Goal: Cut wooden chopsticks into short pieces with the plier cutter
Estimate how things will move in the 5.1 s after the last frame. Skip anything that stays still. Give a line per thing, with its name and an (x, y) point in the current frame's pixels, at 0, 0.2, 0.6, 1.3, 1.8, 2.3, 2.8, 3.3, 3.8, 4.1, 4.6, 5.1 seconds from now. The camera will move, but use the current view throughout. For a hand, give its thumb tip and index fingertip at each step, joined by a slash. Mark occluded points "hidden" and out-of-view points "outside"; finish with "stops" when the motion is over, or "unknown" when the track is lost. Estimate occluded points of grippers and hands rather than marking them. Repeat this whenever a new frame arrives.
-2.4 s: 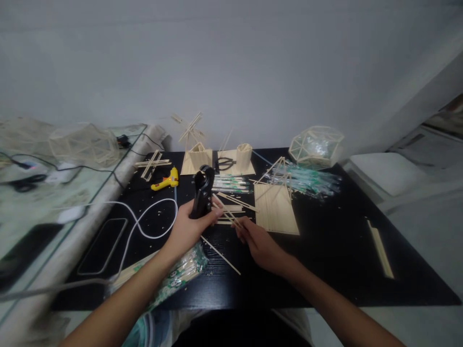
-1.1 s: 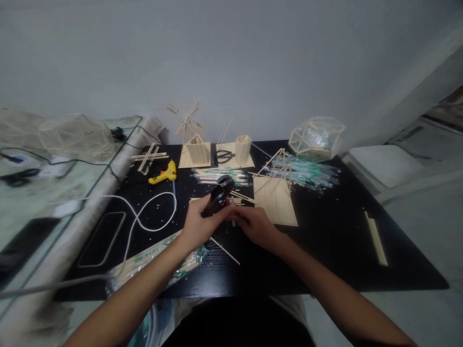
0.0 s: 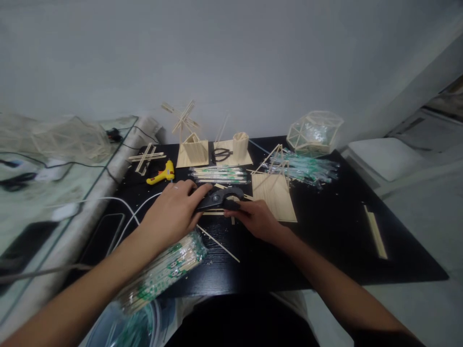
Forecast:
black plier cutter: (217, 200) (220, 201) (219, 201) (221, 201) (192, 184) (214, 185) (225, 198) (225, 201) (225, 204) (225, 207) (226, 213) (229, 212)
long wooden chopstick: (232, 213) (233, 214) (233, 214) (232, 213) (226, 201) (255, 205) (245, 215) (242, 214) (245, 221) (244, 226) (244, 236) (247, 242)
left hand: (198, 207)/(208, 187) (202, 206)/(213, 189) (207, 206)/(208, 193) (191, 204)/(204, 197) (200, 187)/(199, 186) (209, 196)/(211, 207) (217, 207)/(212, 211) (218, 207)/(211, 216) (216, 211)/(218, 210) (215, 215)/(217, 210) (214, 220)/(216, 217) (223, 217)/(219, 226)
right hand: (227, 212)/(226, 215) (227, 213)/(225, 213) (227, 212)/(225, 212) (227, 212)/(227, 213) (252, 234)/(250, 234) (240, 224)/(242, 224) (233, 200)/(233, 204) (232, 199)/(236, 212) (233, 205)/(232, 213) (233, 208)/(233, 219) (234, 216)/(235, 227) (237, 221)/(235, 205)

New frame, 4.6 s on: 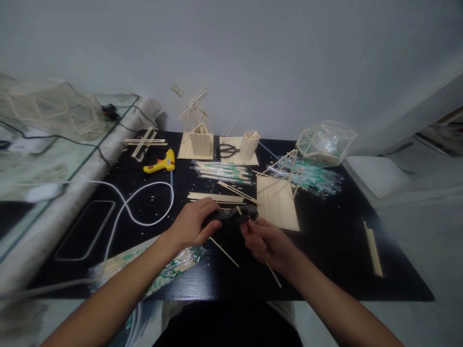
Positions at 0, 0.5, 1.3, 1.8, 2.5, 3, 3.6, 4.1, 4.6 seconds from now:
black plier cutter: (233, 215) (235, 214) (234, 210) (228, 197) (199, 178) (199, 178) (205, 178) (210, 180) (209, 178)
long wooden chopstick: (259, 246) (262, 254) (281, 261) (322, 223) (241, 226) (224, 240) (243, 228) stops
wooden chopstick: (221, 249) (221, 249) (221, 249) (221, 249) (221, 249) (211, 239) (234, 228) stops
short wooden chopstick piece: hidden hidden hidden hidden hidden hidden hidden (250, 136) (251, 121)
left hand: (221, 222)/(220, 217) (229, 219)/(222, 227) (225, 213)/(212, 223) (218, 202)/(207, 218) (189, 176)/(198, 205) (189, 177)/(197, 205) (193, 181)/(199, 208) (198, 185)/(199, 211) (197, 185)/(201, 208)
right hand: (247, 221)/(244, 233) (249, 227)/(246, 208) (261, 226)/(256, 201) (310, 197)/(311, 184) (230, 228)/(229, 230) (214, 243)/(210, 234) (247, 150)/(243, 145) (258, 139)/(252, 141) (262, 119)/(255, 120)

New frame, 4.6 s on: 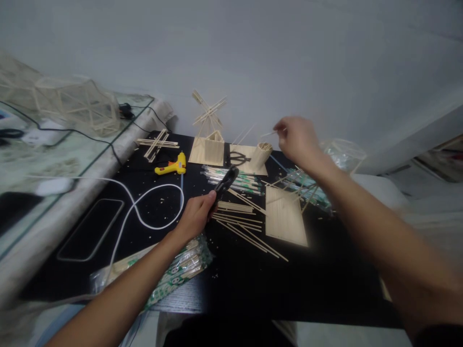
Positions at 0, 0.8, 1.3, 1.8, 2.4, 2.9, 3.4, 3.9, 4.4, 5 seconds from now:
black plier cutter: (224, 185) (227, 193) (227, 197) (224, 195) (223, 194) (230, 201) (239, 187) (244, 206) (248, 210) (245, 212)
short wooden chopstick piece: (269, 133) (242, 210) (243, 214) (243, 214) (242, 215) (253, 212) (262, 215) (265, 208) stops
left hand: (213, 192)/(213, 215) (233, 212)/(226, 215) (233, 215)/(228, 214) (233, 215)/(228, 213) (233, 215)/(227, 213) (235, 213)/(227, 216) (241, 197)/(235, 197) (240, 213)/(239, 201) (241, 217)/(239, 209) (242, 218)/(234, 215)
right hand: (280, 132)/(273, 133) (252, 216)/(254, 209) (254, 220)/(253, 215) (255, 219)/(255, 214) (251, 220)/(249, 219) (263, 212)/(260, 211) (264, 210)/(260, 207) (268, 208)/(265, 207) (268, 209)/(265, 211) (263, 213)/(269, 211)

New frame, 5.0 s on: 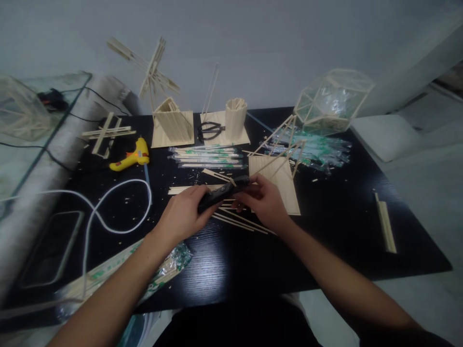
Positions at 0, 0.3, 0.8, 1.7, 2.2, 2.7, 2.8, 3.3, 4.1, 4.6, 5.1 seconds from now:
black plier cutter: (222, 194) (219, 191) (221, 190) (201, 172) (177, 158) (152, 154) (151, 155) (183, 163) (193, 166) (187, 162) (185, 163)
short wooden chopstick piece: (236, 189) (232, 186) (232, 185) (232, 188) (210, 172) (210, 167) (210, 168) (227, 179) (217, 198) stops
left hand: (217, 202)/(210, 200) (218, 201)/(206, 200) (219, 201)/(209, 196) (208, 187)/(200, 190) (199, 180)/(197, 183) (182, 171)/(179, 172) (183, 172)/(180, 173) (197, 184)/(193, 193) (206, 188)/(202, 190) (210, 189)/(203, 185) (212, 190)/(203, 185)
right hand: (235, 194)/(245, 188) (235, 194)/(248, 185) (234, 195)/(248, 181) (230, 196)/(234, 174) (205, 170)/(218, 170) (228, 180)/(224, 175) (229, 180)/(223, 176) (230, 189)/(223, 184) (222, 207)/(217, 201) stops

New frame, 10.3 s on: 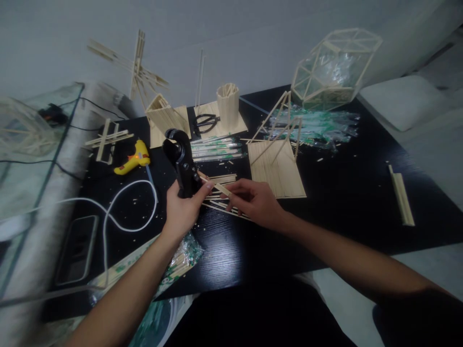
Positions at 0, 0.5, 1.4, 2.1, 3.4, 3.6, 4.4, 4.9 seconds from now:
black plier cutter: (183, 164) (183, 164) (185, 165) (188, 167) (215, 173) (218, 174) stops
short wooden chopstick piece: (221, 189) (221, 189) (221, 189) (220, 188) (232, 160) (232, 162) (230, 163) (229, 165)
left hand: (212, 183)/(205, 183) (212, 182)/(205, 183) (212, 182)/(205, 183) (215, 183)/(207, 184) (215, 186)/(211, 173) (217, 187)/(213, 175) (221, 192)/(218, 183) (217, 192)/(215, 180)
right hand: (226, 198)/(223, 194) (226, 198)/(223, 193) (227, 199)/(223, 193) (222, 198)/(226, 195) (240, 169)/(234, 165) (241, 171)/(234, 163) (236, 170)/(235, 165) (230, 175)/(237, 170)

